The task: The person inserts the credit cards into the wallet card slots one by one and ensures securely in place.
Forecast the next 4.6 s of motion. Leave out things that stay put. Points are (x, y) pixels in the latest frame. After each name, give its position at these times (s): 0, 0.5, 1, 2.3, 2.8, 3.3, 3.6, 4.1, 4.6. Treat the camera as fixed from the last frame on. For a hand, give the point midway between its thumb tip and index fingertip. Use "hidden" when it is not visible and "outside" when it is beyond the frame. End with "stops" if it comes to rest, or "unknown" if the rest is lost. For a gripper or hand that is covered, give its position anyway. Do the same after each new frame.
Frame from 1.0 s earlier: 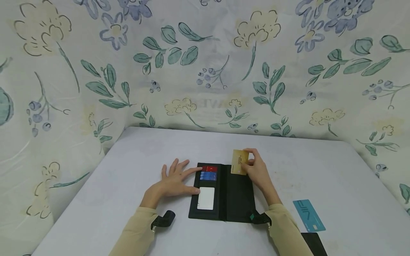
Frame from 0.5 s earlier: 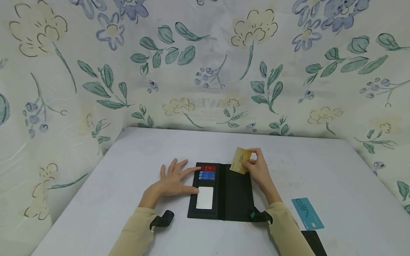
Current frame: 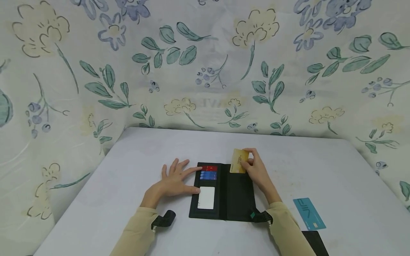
gold credit card: (240, 161) (240, 161) (240, 162) (238, 169) stops
right hand: (232, 155) (230, 155) (231, 155) (228, 167) (226, 171) (226, 174) (227, 175) (224, 169) (233, 170)

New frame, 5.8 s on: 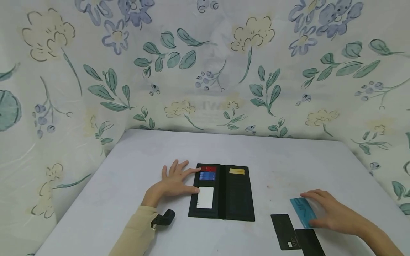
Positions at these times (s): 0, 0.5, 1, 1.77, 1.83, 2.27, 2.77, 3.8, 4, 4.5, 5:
teal credit card: (306, 213) (306, 213) (308, 213) (311, 207) (311, 207) (309, 199) (304, 193) (281, 180) (275, 179) (265, 173) (257, 165)
right hand: (291, 208) (287, 210) (290, 208) (293, 198) (293, 197) (294, 187) (289, 181) (269, 169) (263, 167) (253, 162) (246, 154)

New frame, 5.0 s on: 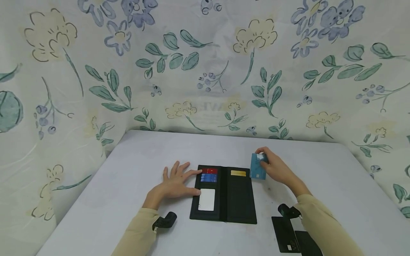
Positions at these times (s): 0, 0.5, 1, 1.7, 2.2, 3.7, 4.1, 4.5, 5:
teal credit card: (259, 166) (253, 165) (248, 167) (240, 167) (240, 168) (239, 173) (238, 174) stops
right hand: (248, 156) (243, 155) (237, 158) (228, 157) (228, 157) (229, 169) (229, 171) (229, 173) (229, 175)

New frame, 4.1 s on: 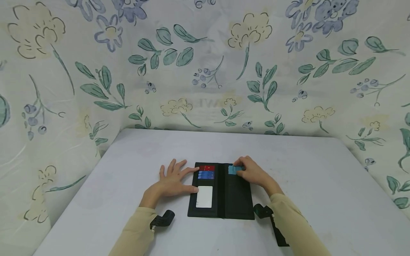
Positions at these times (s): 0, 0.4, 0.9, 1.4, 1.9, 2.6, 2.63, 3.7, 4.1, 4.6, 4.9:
black credit card: (279, 238) (279, 238) (279, 238) (279, 238) (279, 238) (279, 238) (279, 238) (275, 254) (277, 255) (283, 244) (276, 234)
right hand: (225, 168) (225, 170) (226, 172) (226, 170) (229, 173) (249, 195) (250, 196) (260, 235) (261, 237) (263, 227) (261, 222)

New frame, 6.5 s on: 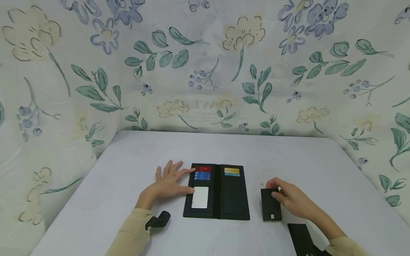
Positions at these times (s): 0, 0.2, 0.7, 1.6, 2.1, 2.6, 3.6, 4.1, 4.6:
black credit card: (271, 205) (268, 198) (261, 188) (251, 171) (243, 162) (240, 166) (234, 167) stops
right hand: (257, 189) (256, 184) (250, 175) (244, 160) (239, 154) (234, 156) (224, 156) stops

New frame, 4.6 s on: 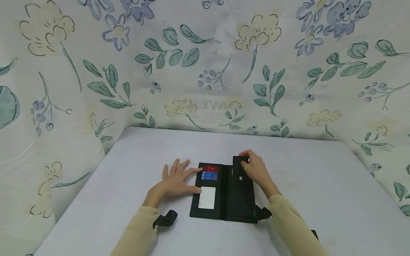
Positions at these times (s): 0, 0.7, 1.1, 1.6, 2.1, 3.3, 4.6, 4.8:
black credit card: (240, 169) (241, 173) (240, 175) (239, 178) (239, 180) (238, 181) stops
right hand: (230, 158) (232, 162) (231, 166) (230, 171) (229, 176) (227, 179) (257, 193) (261, 198)

